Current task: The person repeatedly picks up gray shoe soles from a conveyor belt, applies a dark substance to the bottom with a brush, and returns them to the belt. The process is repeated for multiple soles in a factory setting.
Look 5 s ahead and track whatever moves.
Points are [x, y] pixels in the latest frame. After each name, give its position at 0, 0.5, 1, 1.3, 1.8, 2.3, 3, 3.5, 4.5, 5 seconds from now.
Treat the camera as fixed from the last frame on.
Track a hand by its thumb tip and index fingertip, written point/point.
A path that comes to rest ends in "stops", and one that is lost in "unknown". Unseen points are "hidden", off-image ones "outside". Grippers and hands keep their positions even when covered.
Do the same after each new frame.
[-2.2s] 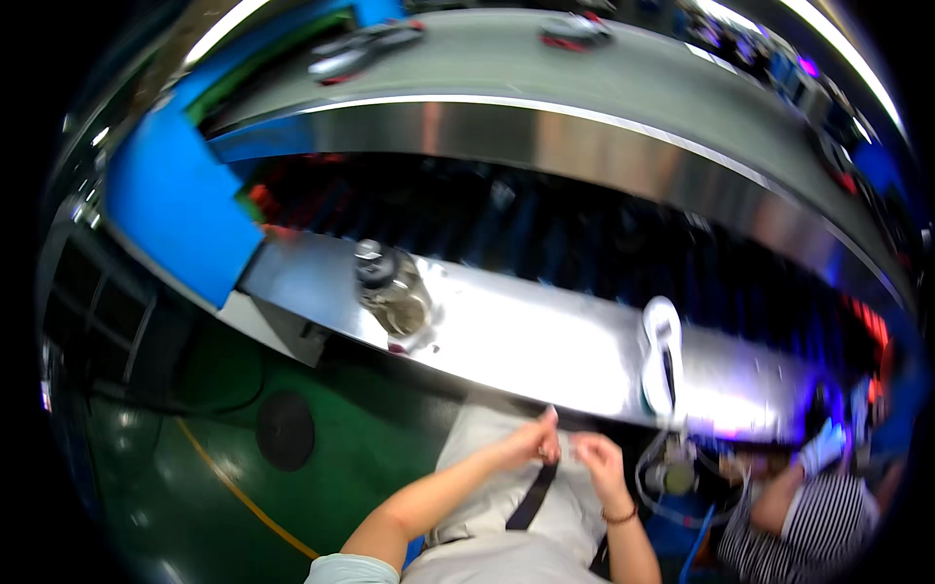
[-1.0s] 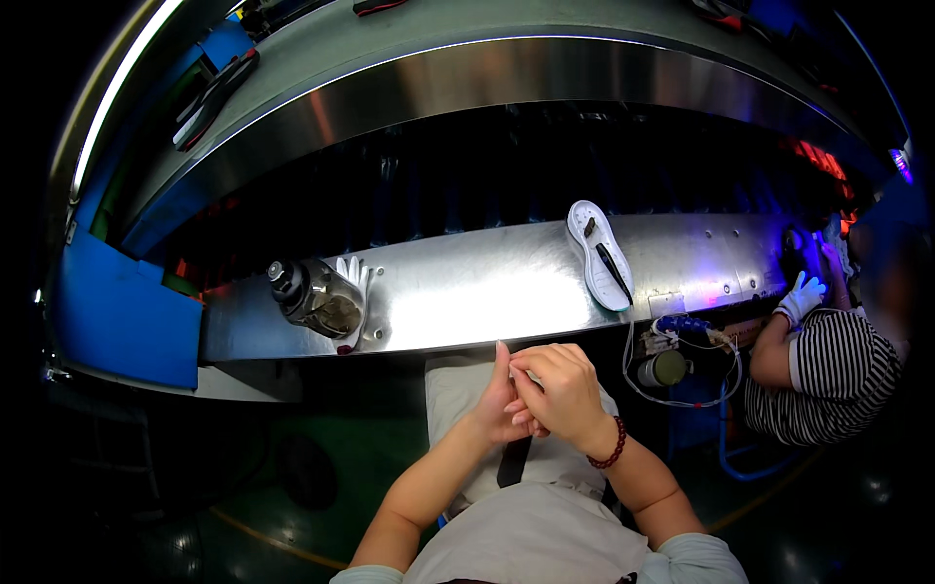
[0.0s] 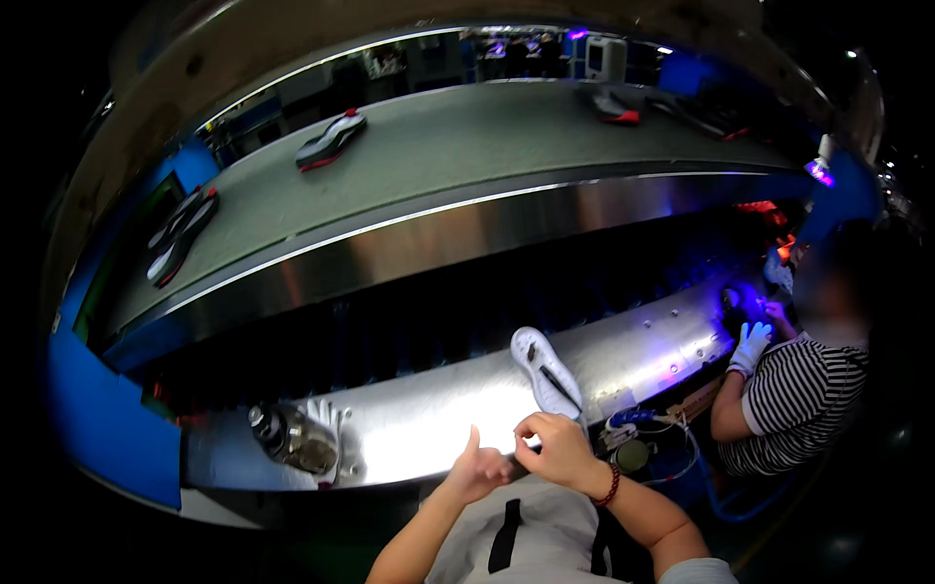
gray shoe sole with black rim and red tip: [608, 105] [608, 105] [608, 105] [609, 107] [480, 416] [413, 500] [428, 497] [413, 486] [490, 459] [497, 456]
black-handled glue brush with hose: [552, 380] [552, 380] [552, 380] [552, 380] [552, 380] [552, 380] [558, 349] [567, 355] [517, 395] [509, 402]
left hand: [468, 425]/[478, 469] [506, 422]/[486, 399] [508, 434]/[489, 419] [512, 423]/[497, 401] [415, 406]/[500, 374] [369, 486]/[405, 464] [374, 484]/[419, 454] [362, 465]/[416, 445] [422, 432]/[493, 409] [432, 427]/[487, 409]
right hand: [520, 438]/[522, 435] [635, 142]/[635, 115] [633, 133]/[630, 120] [606, 125]/[606, 111] [542, 535]/[534, 523] [617, 435]/[581, 454] [604, 349]/[593, 340] [560, 356]/[558, 351] [512, 398]/[503, 388] [495, 409]/[491, 396]

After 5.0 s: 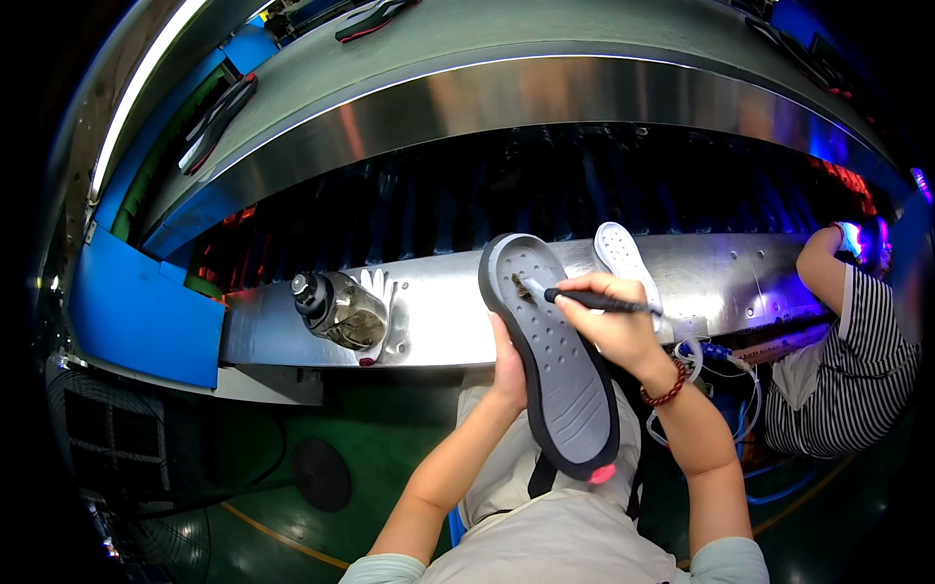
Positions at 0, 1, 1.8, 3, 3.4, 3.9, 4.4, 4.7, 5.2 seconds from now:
gray shoe sole with black rim and red tip: [552, 358] [527, 350] [493, 313] [512, 236] [506, 227] [543, 232] [596, 319] [593, 345] [567, 347]
black-handled glue brush with hose: [581, 298] [587, 353] [618, 372] [605, 379] [598, 385] [603, 381] [641, 368] [648, 366] [682, 360]
left hand: [487, 313]/[551, 302] [439, 309]/[528, 279] [392, 291]/[475, 233] [407, 362]/[485, 277] [435, 321]/[489, 277] [443, 302]/[490, 271] [531, 299]/[571, 317] [528, 314]/[562, 327] [482, 331]/[514, 340]
right hand: [563, 303]/[562, 287] [567, 364]/[556, 343] [605, 387]/[592, 370] [624, 383]/[609, 365] [586, 400]/[581, 378] [585, 402]/[570, 383] [622, 404]/[606, 389] [636, 393]/[618, 379] [662, 378]/[647, 367]

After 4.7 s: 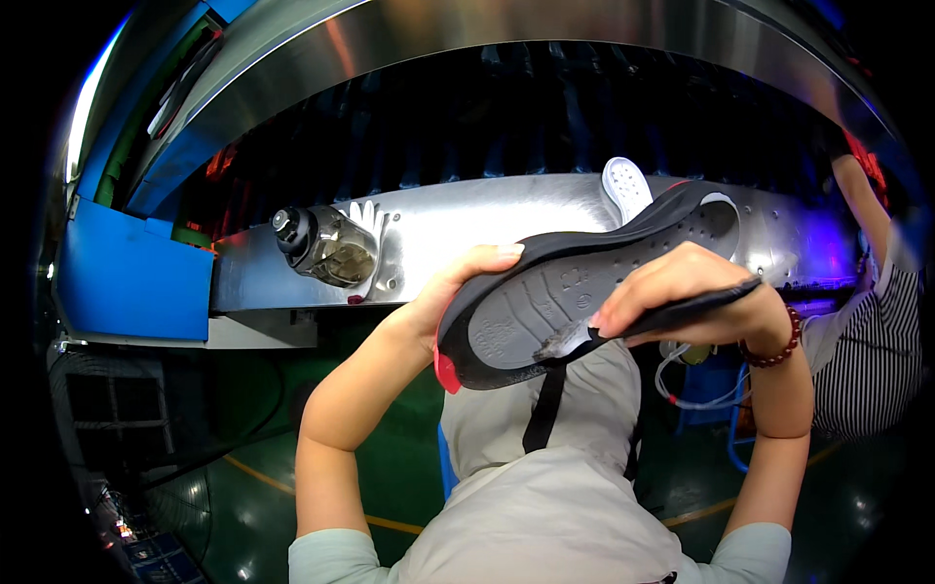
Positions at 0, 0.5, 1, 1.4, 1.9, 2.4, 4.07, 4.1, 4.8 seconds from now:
gray shoe sole with black rim and red tip: [587, 286] [559, 286] [498, 226] [551, 267] [548, 267] [532, 228] [615, 239] [609, 254] [575, 302]
black-handled glue brush with hose: [650, 317] [689, 315] [655, 285] [613, 196] [630, 237] [609, 321] [646, 342] [655, 347] [689, 315]
left hand: [510, 245]/[552, 264] [462, 264]/[499, 276] [424, 217]/[495, 199] [488, 233]/[579, 237] [467, 241]/[575, 242] [430, 226]/[541, 196] [538, 237]/[573, 246] [548, 239]/[575, 251] [515, 272]/[538, 293]
right hand: [634, 348]/[614, 329] [665, 333]/[648, 319] [638, 306]/[630, 270] [592, 196]/[590, 181] [609, 251]/[607, 231] [593, 350]/[580, 317] [637, 365]/[622, 352] [640, 371]/[624, 362] [672, 335]/[657, 328]

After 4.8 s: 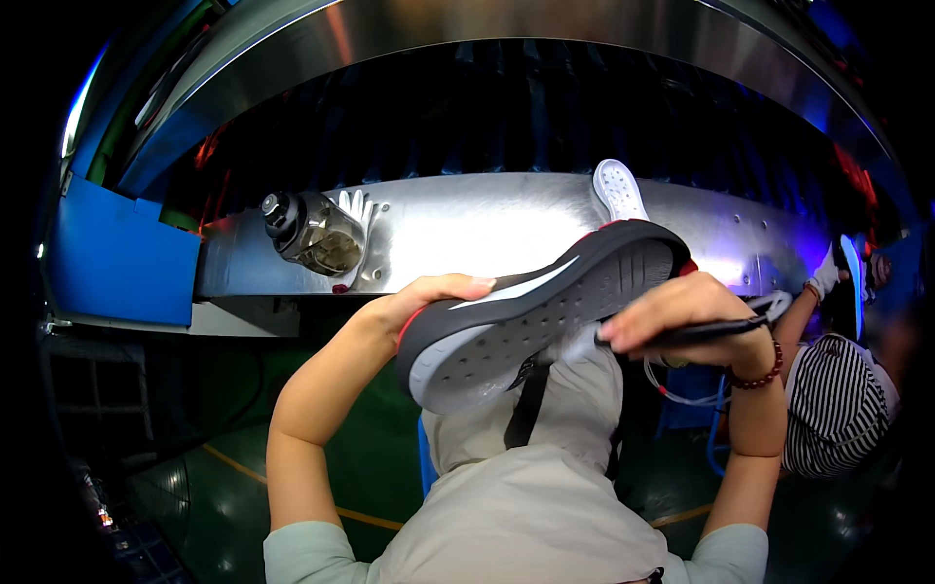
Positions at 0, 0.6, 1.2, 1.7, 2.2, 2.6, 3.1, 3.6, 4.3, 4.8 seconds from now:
gray shoe sole with black rim and red tip: [544, 314] [520, 295] [519, 289] [508, 296] [543, 279] [541, 271] [523, 259] outside stops
black-handled glue brush with hose: [657, 336] [675, 306] [694, 306] [694, 289] [621, 282] [564, 309] [710, 283] [689, 291] [668, 300] [676, 295]
left hand: [485, 280]/[511, 300] [414, 276]/[448, 290] [410, 273]/[444, 287] [401, 278]/[436, 292] [459, 282]/[496, 284] [474, 286]/[513, 284] [432, 294]/[474, 276] outside [732, 39]/outside [795, 36]/[767, 4]
right hand: [639, 354]/[623, 346] [663, 327]/[654, 307] [674, 331]/[662, 313] [682, 303]/[669, 286] [618, 287]/[611, 273] [547, 324]/[566, 294] [747, 288]/[722, 277] [719, 290]/[695, 284] [693, 297]/[669, 292] [696, 291]/[675, 284]

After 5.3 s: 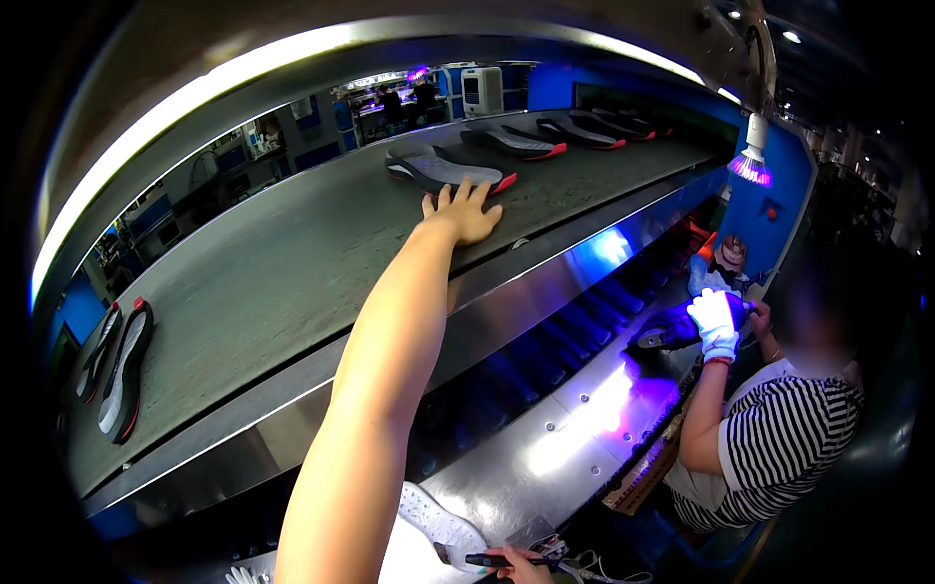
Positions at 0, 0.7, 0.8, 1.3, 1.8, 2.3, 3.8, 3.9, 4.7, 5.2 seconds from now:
black-handled glue brush with hose: [491, 561] [488, 576] [500, 576] [525, 575] outside outside outside outside outside outside
gray shoe sole with black rim and red tip: [450, 171] [336, 253] [275, 303] [227, 499] outside outside outside outside outside outside
left hand: [501, 214]/[479, 182] [350, 298]/[330, 294] [283, 353]/[254, 349] [247, 574]/[242, 532] outside outside outside/[262, 575] outside/[260, 572] outside/[237, 560] [186, 583]/[212, 562]
right hand: [501, 549]/[489, 551] [500, 566]/[480, 567] [513, 568]/[492, 567] [518, 581]/[517, 567] outside outside outside outside outside outside

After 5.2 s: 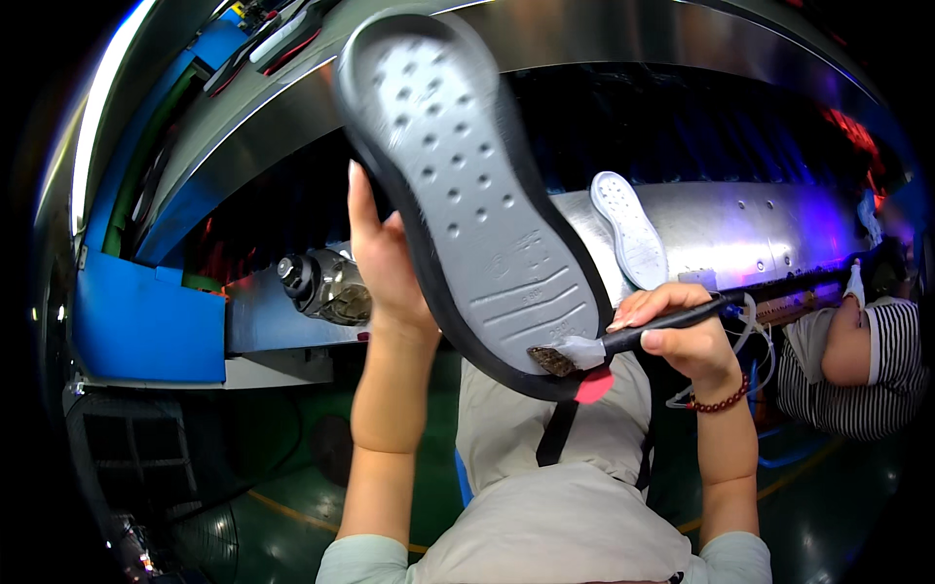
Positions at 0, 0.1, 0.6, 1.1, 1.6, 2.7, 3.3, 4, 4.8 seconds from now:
black-handled glue brush with hose: [631, 336] [616, 338] [601, 342] [586, 369] [603, 342] [668, 339] [597, 279] [563, 377] [575, 325]
gray shoe sole with black rim and red tip: [473, 212] [486, 187] [490, 182] [530, 188] [574, 219] [547, 310] [509, 294] [499, 287] [521, 302]
left hand: [336, 188]/[420, 137] [350, 275]/[436, 194] [407, 263]/[462, 214] [416, 284]/[470, 226] [438, 244]/[510, 206] [468, 286]/[514, 264] [456, 259]/[541, 256] [429, 256]/[510, 238] [427, 265]/[513, 232]
right hand: [645, 346]/[637, 325] [632, 347]/[623, 322] [591, 364]/[588, 341] [578, 383]/[567, 365] [591, 365]/[580, 345] [653, 360]/[639, 353] [587, 286]/[581, 270] [551, 375]/[545, 364] [550, 352]/[536, 325]

